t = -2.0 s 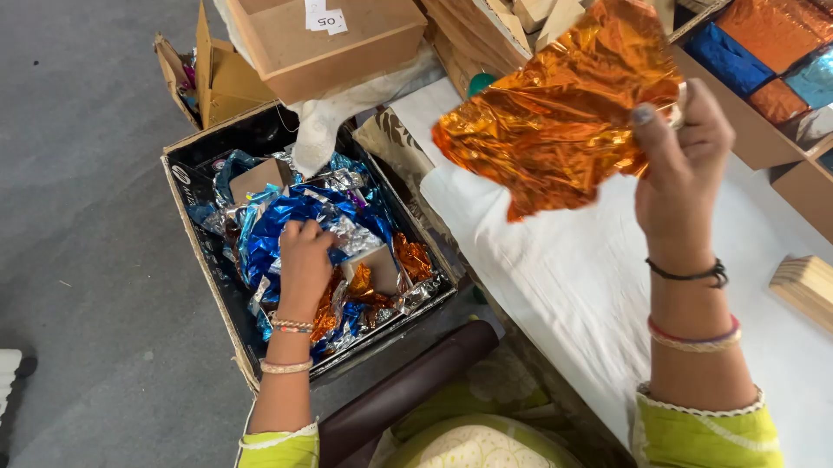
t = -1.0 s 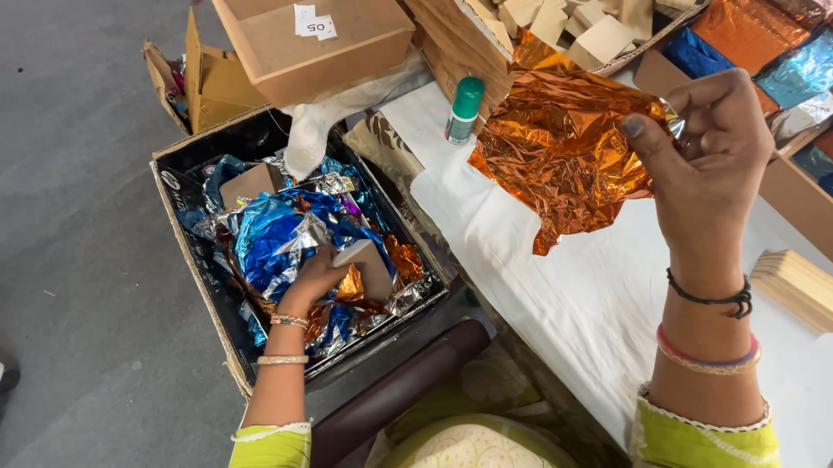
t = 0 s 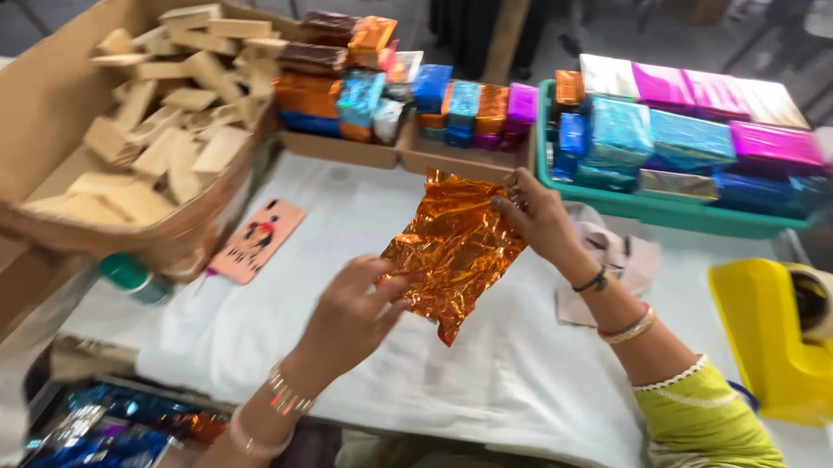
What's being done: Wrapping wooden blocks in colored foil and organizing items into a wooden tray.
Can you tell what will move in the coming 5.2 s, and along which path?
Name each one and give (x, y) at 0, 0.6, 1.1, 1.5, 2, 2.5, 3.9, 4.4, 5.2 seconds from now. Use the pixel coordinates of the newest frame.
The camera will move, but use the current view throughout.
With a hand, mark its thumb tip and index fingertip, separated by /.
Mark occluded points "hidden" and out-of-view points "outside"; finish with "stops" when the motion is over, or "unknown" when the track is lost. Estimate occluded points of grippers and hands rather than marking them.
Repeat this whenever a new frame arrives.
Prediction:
orange and silver foil sheet: (452, 247) (509, 233) (513, 242) (490, 254) (485, 256) (483, 246) (497, 254) (498, 259) (490, 255)
left hand: (405, 303)/(397, 284) (519, 332)/(544, 288) (508, 282)/(518, 262) (475, 305)/(477, 272) (433, 212)/(415, 205) (436, 204)/(433, 200) (477, 286)/(499, 272) (476, 281)/(500, 264) (474, 275)/(489, 229)
right hand: (496, 200)/(507, 192) (556, 193)/(569, 190) (599, 195)/(606, 192) (512, 237)/(523, 230) (533, 243)/(549, 239) (504, 260)/(504, 219) (500, 185)/(501, 182) (491, 235)/(489, 192) (487, 219)/(498, 182)

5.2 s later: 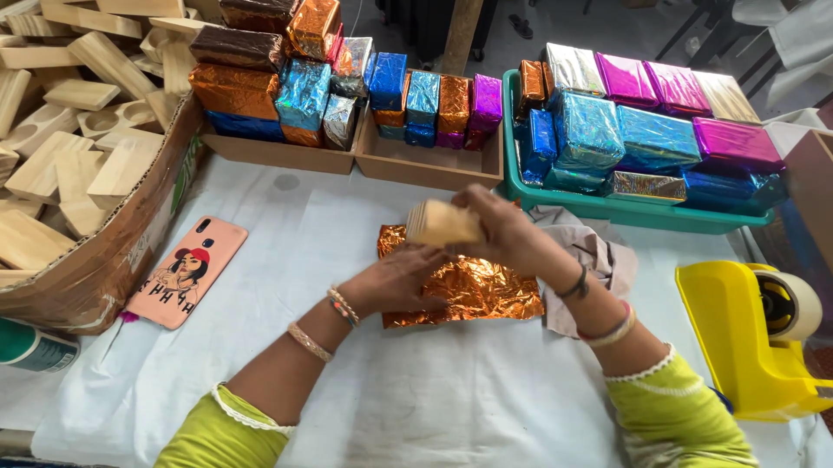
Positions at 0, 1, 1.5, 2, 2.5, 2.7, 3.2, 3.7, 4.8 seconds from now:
orange and silver foil sheet: (459, 279) (436, 269) (454, 269) (456, 268) (459, 267) (459, 263) (462, 239) stops
rectangular wooden block: (445, 225) (448, 249) (449, 244) (453, 245) (458, 255) (457, 255) (460, 246) hidden hidden
left hand: (447, 304)/(455, 252) (395, 238)/(404, 232) (407, 274)/(420, 276) (402, 282)/(423, 265) (404, 288)/(421, 269) (405, 299)/(424, 274) (426, 253)/(424, 252) (422, 239)/(420, 240) (451, 275)/(470, 254)
right hand: (452, 250)/(457, 207) (463, 282)/(449, 242) (455, 274)/(456, 237) (466, 275)/(458, 231) (471, 282)/(459, 239) (470, 283)/(458, 241) (495, 231)/(469, 233) (479, 249)/(495, 240) (490, 242)/(492, 237)

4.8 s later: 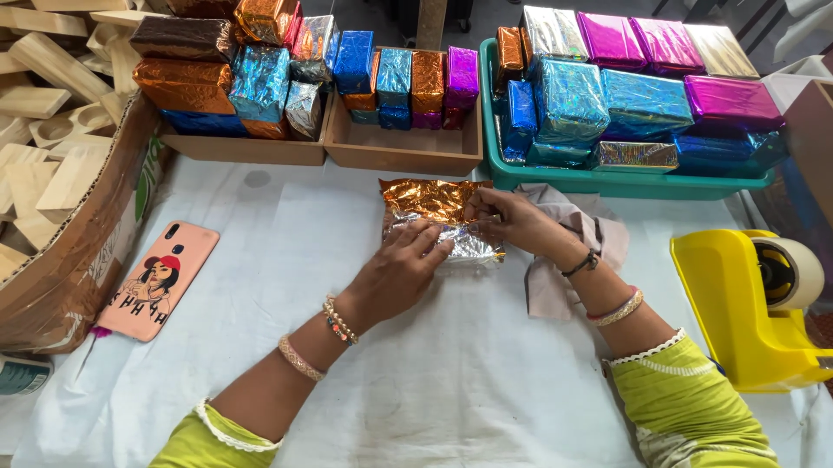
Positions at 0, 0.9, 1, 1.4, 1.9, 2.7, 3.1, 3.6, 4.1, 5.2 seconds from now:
orange and silver foil sheet: (440, 224) (445, 234) (448, 239) (446, 239) (448, 244) (447, 244) (442, 239) (444, 240) (432, 242) (425, 242)
left hand: (430, 264)/(447, 242) (434, 264)/(445, 244) (434, 264)/(447, 244) (438, 267)/(449, 249) (430, 259)/(430, 255) (433, 270)/(450, 256) (434, 267)/(448, 255) (432, 265)/(447, 255) (407, 229)/(411, 215) (397, 243)/(406, 217)
right hand: (470, 227)/(473, 221) (461, 214)/(463, 203) (468, 227)/(461, 220) (470, 250)/(462, 242) (472, 256)/(465, 251) (494, 233)/(476, 217) (487, 222)/(489, 217) (512, 213)/(503, 202) (464, 264)/(457, 250) (458, 258)/(460, 248)

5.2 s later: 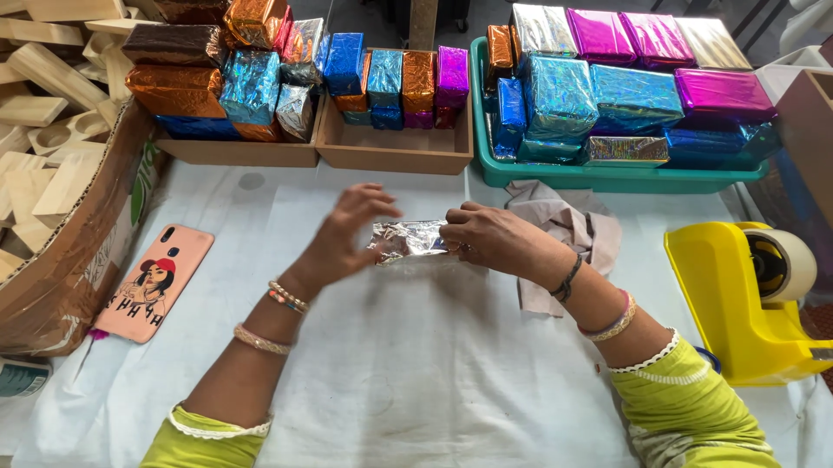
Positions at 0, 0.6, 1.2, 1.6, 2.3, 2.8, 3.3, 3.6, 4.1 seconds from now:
orange and silver foil sheet: (419, 239) (432, 238) (438, 228) (452, 231) (439, 244) (435, 257) (437, 258) (435, 270) (435, 270)
rectangular wooden block: hidden hidden (450, 235) (450, 235) (437, 237) (436, 242) (436, 242) (436, 242) (441, 251)
left hand: (390, 241)/(398, 214) (397, 222)/(400, 209) (389, 197)/(402, 191) (431, 259)/(439, 218) (413, 217)/(396, 162) (393, 208)/(377, 159) (390, 238)/(398, 228) (383, 243)/(382, 248) (423, 259)/(428, 238)
right hand: (452, 254)/(454, 244) (466, 218)/(468, 205) (476, 194)/(471, 189) (479, 187)/(482, 172) (453, 225)/(453, 170) (466, 213)/(459, 177) (476, 234)/(465, 222) (474, 257)/(473, 243) (472, 260)/(481, 240)

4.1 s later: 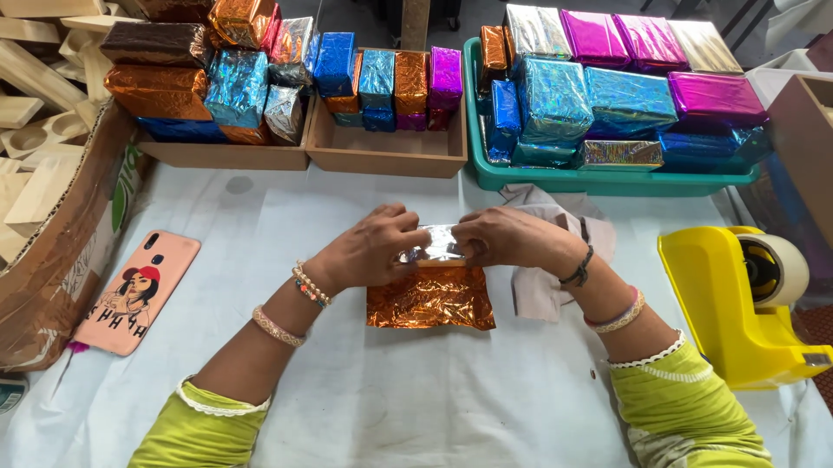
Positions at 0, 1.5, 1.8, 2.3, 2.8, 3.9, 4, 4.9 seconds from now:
orange and silver foil sheet: (429, 278) (431, 275) (428, 255) (425, 248) (433, 236) (425, 238) stops
left hand: (417, 267)/(422, 245) (402, 351)/(414, 295) (414, 276)/(407, 265) (408, 227)/(396, 224) (407, 228)/(396, 216) (399, 230)/(397, 219) (395, 228)/(397, 221) (382, 242)/(382, 243)
right hand: (467, 267)/(476, 247) (445, 260)/(451, 255) (441, 266)/(452, 257) (455, 278)/(444, 240) (465, 224)/(472, 203) (461, 234)/(449, 216) (461, 232)/(448, 216) (462, 223)/(462, 222)

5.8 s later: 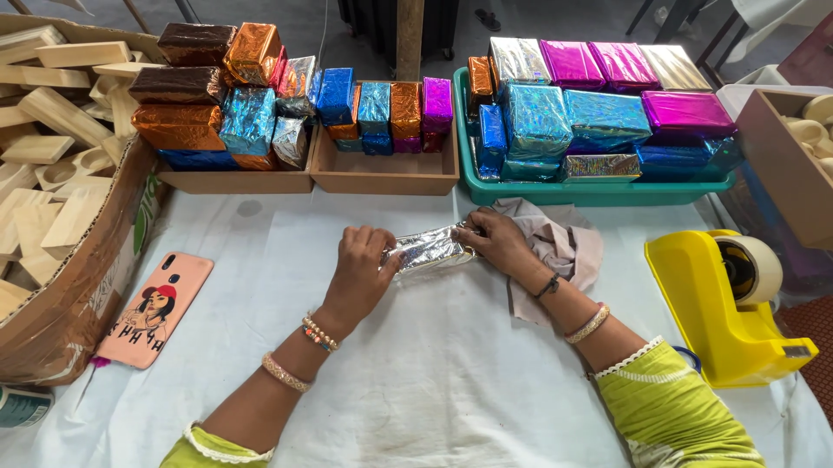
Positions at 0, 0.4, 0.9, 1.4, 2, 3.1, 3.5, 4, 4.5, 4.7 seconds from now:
left hand: (401, 257)/(392, 245) (398, 259)/(387, 254) (395, 257)/(387, 254) (392, 245)/(389, 243) (384, 248)/(383, 239) (444, 273)/(434, 240) (450, 286)/(430, 240) stops
right hand: (454, 233)/(472, 239) (451, 240)/(477, 234) (452, 231)/(470, 230) (452, 221)/(474, 225) (453, 224)/(463, 221) (453, 223)/(459, 219) (461, 220)/(460, 216) (463, 223)/(461, 220) (463, 228)/(459, 216) (478, 224)/(470, 203)

